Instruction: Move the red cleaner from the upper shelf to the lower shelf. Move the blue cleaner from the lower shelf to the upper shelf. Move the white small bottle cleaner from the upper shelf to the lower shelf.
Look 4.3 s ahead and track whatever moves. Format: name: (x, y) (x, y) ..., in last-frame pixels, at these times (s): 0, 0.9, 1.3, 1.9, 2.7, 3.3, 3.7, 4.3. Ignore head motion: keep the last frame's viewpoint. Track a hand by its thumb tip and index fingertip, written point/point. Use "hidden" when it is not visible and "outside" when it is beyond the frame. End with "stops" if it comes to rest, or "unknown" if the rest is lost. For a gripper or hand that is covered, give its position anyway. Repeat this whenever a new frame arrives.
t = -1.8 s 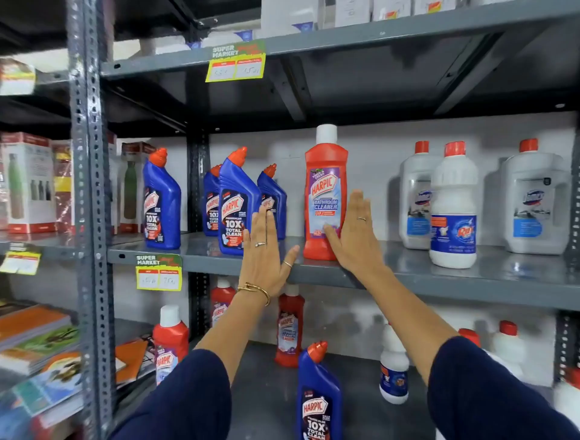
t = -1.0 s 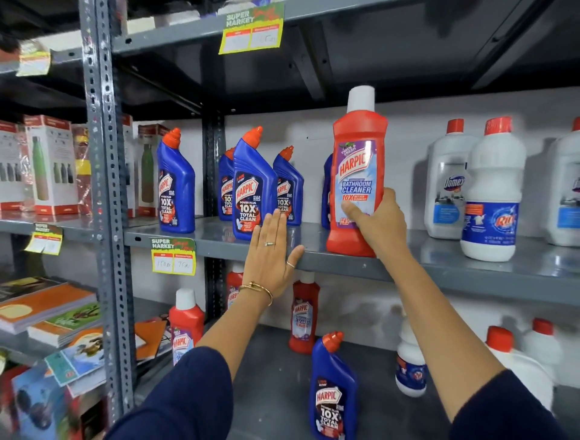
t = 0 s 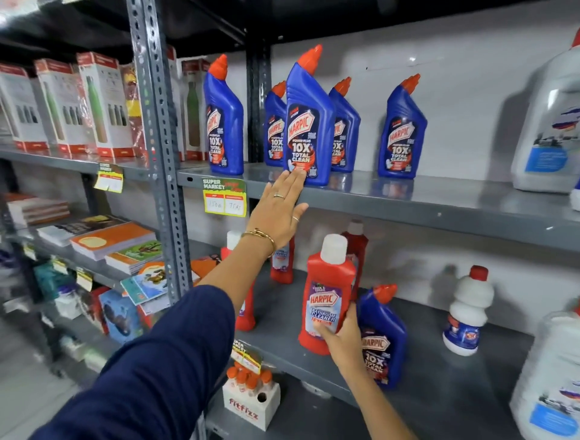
blue Harpic toilet cleaner bottle: (381, 338) (381, 338) (373, 339) (376, 339) (456, 112) (410, 128) (414, 126) (414, 126)
left hand: (304, 200)/(301, 169) (312, 200)/(302, 170) (365, 207)/(348, 174) (396, 209)/(378, 174) (388, 215)/(363, 173) (386, 212)/(360, 179) (421, 210)/(402, 171) (571, 217)/(542, 167)
right hand: (315, 327)/(333, 301) (316, 323)/(334, 296) (372, 332)/(381, 312) (376, 341)/(398, 318) (455, 108)/(491, 73) (411, 117)/(436, 96) (453, 124)/(468, 108) outside

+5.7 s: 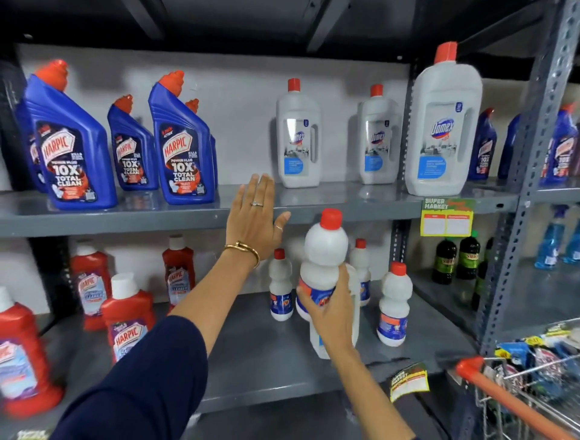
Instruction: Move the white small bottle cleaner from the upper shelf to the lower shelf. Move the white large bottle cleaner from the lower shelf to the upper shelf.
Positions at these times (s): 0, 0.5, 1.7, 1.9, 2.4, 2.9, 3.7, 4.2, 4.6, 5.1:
small white Rin bottle: (322, 268) (283, 323) (283, 317) stops
large white Domex bottle: (343, 310) (343, 310) (343, 310) (334, 301) (339, 304) (376, 209) (331, 120) (322, 125) stops
left hand: (286, 209)/(268, 175) (286, 209)/(271, 175) (310, 217)/(296, 181) (311, 219)/(296, 181) (310, 219)/(297, 180) (294, 215)/(276, 176) (288, 218)/(265, 179) (285, 218)/(262, 189) (286, 217)/(264, 182) (287, 217)/(265, 180)
right hand: (298, 287)/(330, 257) (269, 344)/(290, 316) (317, 311)/(349, 298) (310, 310)/(351, 295) (308, 317)/(348, 299) (332, 221)/(396, 193) (298, 130)/(358, 109) (291, 138)/(338, 125) (312, 209)/(326, 196) (265, 304)/(289, 281)

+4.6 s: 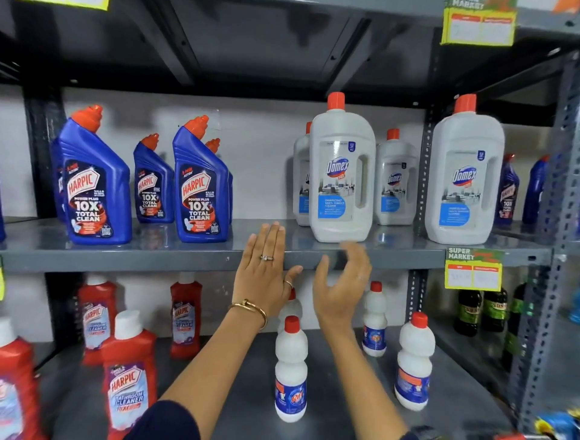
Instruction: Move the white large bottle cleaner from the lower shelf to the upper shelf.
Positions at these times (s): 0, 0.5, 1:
right hand: (327, 255)/(343, 241) (272, 352)/(300, 326) (280, 357)/(305, 332)

